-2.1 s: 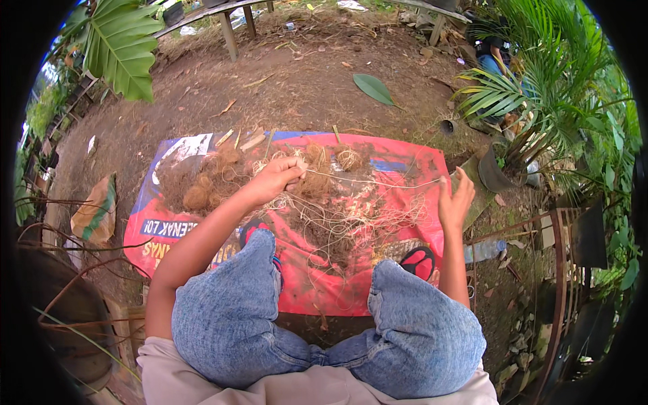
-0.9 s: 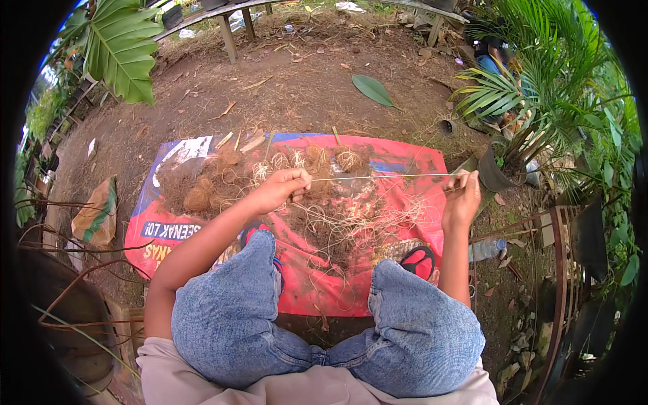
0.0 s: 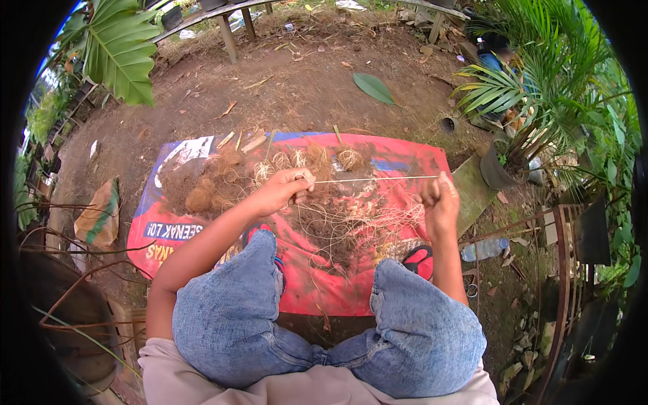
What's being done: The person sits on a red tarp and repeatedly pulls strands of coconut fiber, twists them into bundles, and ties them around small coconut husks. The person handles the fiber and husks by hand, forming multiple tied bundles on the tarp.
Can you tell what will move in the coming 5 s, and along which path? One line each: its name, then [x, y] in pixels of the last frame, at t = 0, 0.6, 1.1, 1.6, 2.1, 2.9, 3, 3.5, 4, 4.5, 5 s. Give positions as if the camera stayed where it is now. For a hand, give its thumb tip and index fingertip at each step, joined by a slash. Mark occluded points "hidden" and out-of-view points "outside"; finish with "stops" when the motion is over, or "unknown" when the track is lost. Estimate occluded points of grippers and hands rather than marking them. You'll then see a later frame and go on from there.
long pale twine: [373, 179] [342, 204] [331, 217] [384, 169] [319, 228] [325, 230] [324, 232] [333, 184] [416, 167] [390, 230] [380, 219]
left hand: [312, 180]/[309, 191] [341, 191]/[332, 203] [313, 170]/[310, 180] [292, 165]/[287, 173] [341, 185]/[335, 195] [283, 231]/[304, 217] [295, 232]/[318, 221] [332, 167]/[331, 160] [406, 162]/[406, 144] [349, 219]/[342, 218] [384, 123]/[383, 127]
right hand: [443, 174]/[438, 192] [358, 216]/[355, 204] [480, 174]/[495, 161] [501, 179]/[494, 193] [371, 208]/[389, 168] [457, 200]/[443, 218] [436, 206]/[423, 223] [414, 216]/[406, 231] [403, 218]/[397, 231] [400, 223]/[395, 235] [391, 234]/[402, 227]

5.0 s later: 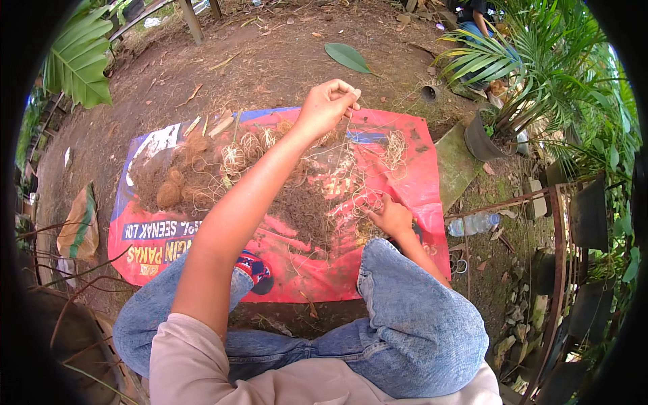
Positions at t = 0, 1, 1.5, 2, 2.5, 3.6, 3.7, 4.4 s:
long pale twine: [359, 197] [442, 231] [445, 178] [316, 245] [502, 199] [506, 183] [512, 182] [377, 178]
left hand: [359, 93]/[357, 98] [366, 188]/[390, 143] [329, 147]/[320, 161] [374, 125]/[362, 132] [367, 268]/[372, 262] [365, 233]/[355, 251] [359, 225]/[347, 240] [297, 136]/[329, 142]
right hand: [373, 212]/[384, 203] [478, 247]/[468, 253] [554, 203]/[548, 201] [331, 226]/[333, 226] [575, 181]/[569, 189] [579, 151]/[564, 163] [581, 156]/[567, 159] [405, 192]/[399, 226]

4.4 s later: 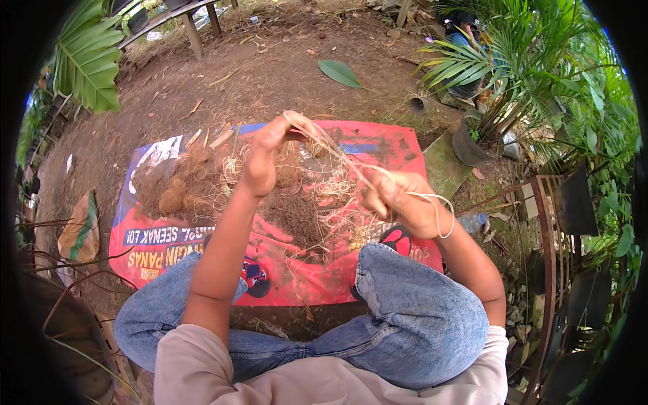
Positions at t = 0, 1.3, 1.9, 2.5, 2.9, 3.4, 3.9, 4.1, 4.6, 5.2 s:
long pale twine: [356, 170] [438, 147] [491, 167] [431, 153] [509, 195] [389, 168] [507, 192] [463, 160] [431, 155] [475, 194]
left hand: [289, 137]/[317, 143] [342, 173]/[335, 180] [317, 158]/[316, 170] [321, 147]/[316, 162] [291, 149]/[289, 162] [371, 156]/[361, 165] [305, 161]/[306, 167] [346, 166]/[348, 174] [321, 156]/[315, 169] [302, 199]/[299, 174]
right hand: [379, 179]/[379, 213] [496, 128]/[489, 149] [534, 142]/[517, 136] [487, 138]/[482, 148] [594, 201]/[586, 203] [372, 169]/[367, 165] [587, 191]/[575, 197] [445, 160]/[443, 150] [499, 145]/[490, 156] [530, 177]/[519, 184]

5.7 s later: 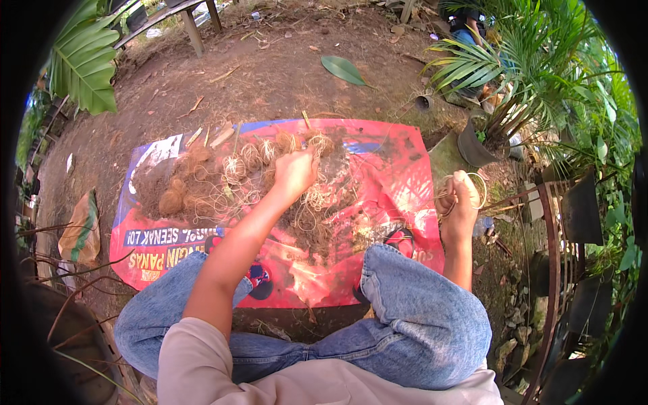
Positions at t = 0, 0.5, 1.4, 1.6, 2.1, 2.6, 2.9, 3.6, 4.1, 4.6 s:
long pale twine: [451, 194] [399, 174] [370, 205] [371, 197] [393, 181] [360, 212] [365, 214] [367, 215] [365, 214] [366, 207]
left hand: [317, 163]/[309, 156] [386, 129]/[377, 120] [307, 159]/[305, 155] [364, 174]/[363, 172] [301, 192]/[294, 192] [240, 219]/[234, 208] [229, 209]/[226, 204] [223, 211]/[218, 208] [228, 162]/[224, 160] [234, 185]/[224, 171]
right hand: [457, 177]/[457, 191] [410, 195]/[412, 208] [375, 206]/[378, 216] [387, 190]/[381, 202] [454, 163]/[452, 176] [389, 190]/[393, 204] [405, 189]/[402, 196] [409, 191]/[398, 204] [422, 177]/[419, 201] [408, 181]/[396, 197]

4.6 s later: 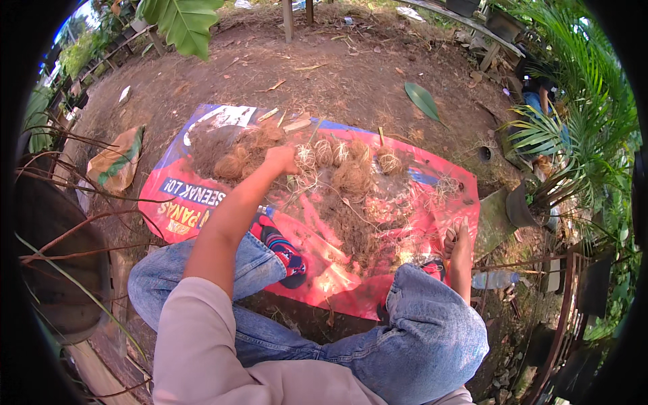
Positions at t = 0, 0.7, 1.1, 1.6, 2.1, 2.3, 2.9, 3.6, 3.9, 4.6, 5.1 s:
long pale twine: [420, 233] [417, 240] [480, 146] [462, 184] [430, 224] [436, 218] [470, 200] [487, 221] [464, 221] [429, 224] [379, 223]
left hand: [299, 172]/[293, 157] [360, 142]/[359, 148] [507, 118]/[502, 122] [485, 128]/[480, 131] [428, 211]/[426, 194] [436, 202]/[430, 193] [450, 194]/[456, 177] [416, 214]/[417, 211] [373, 217]/[359, 215] [370, 225]/[355, 228] [363, 217]/[354, 223]
right hand: [464, 220]/[449, 232] [455, 226]/[445, 245] [474, 252]/[459, 263] [458, 259]/[449, 273] [442, 224]/[435, 236] [446, 225]/[439, 233] [488, 193]/[489, 208] [537, 209]/[534, 227] [515, 204]/[510, 210] [491, 230]/[496, 226] [400, 227]/[402, 232]

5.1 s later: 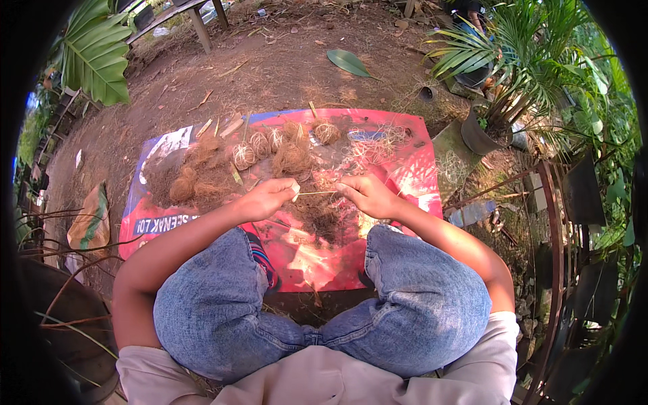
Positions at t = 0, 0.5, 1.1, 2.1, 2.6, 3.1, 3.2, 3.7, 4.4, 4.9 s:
long pale twine: [317, 192] [330, 186] [355, 134] [272, 115] [276, 165] [264, 173] [265, 173] [298, 195] [303, 166] [291, 178]
brown coconut fiber ball: [292, 159] [292, 159] [296, 158] [300, 167] [293, 170] [278, 170] [279, 170] [279, 170] [309, 193] [293, 197]
left hand: [299, 192]/[294, 201] [322, 190]/[318, 195] [306, 172]/[289, 145] [292, 167]/[291, 153] [282, 172]/[288, 163] [250, 169]/[280, 161] [246, 168]/[278, 161] [261, 165]/[269, 162] [296, 186]/[302, 181] [288, 186]/[289, 174]
right hand: [338, 190]/[345, 194] [342, 205]/[331, 171] [347, 132]/[345, 138] [276, 110]/[275, 114] [292, 183]/[295, 182] [294, 186]/[296, 190] [296, 187]/[297, 191] [303, 202]/[303, 204] [311, 159]/[304, 162] [291, 182]/[294, 180]

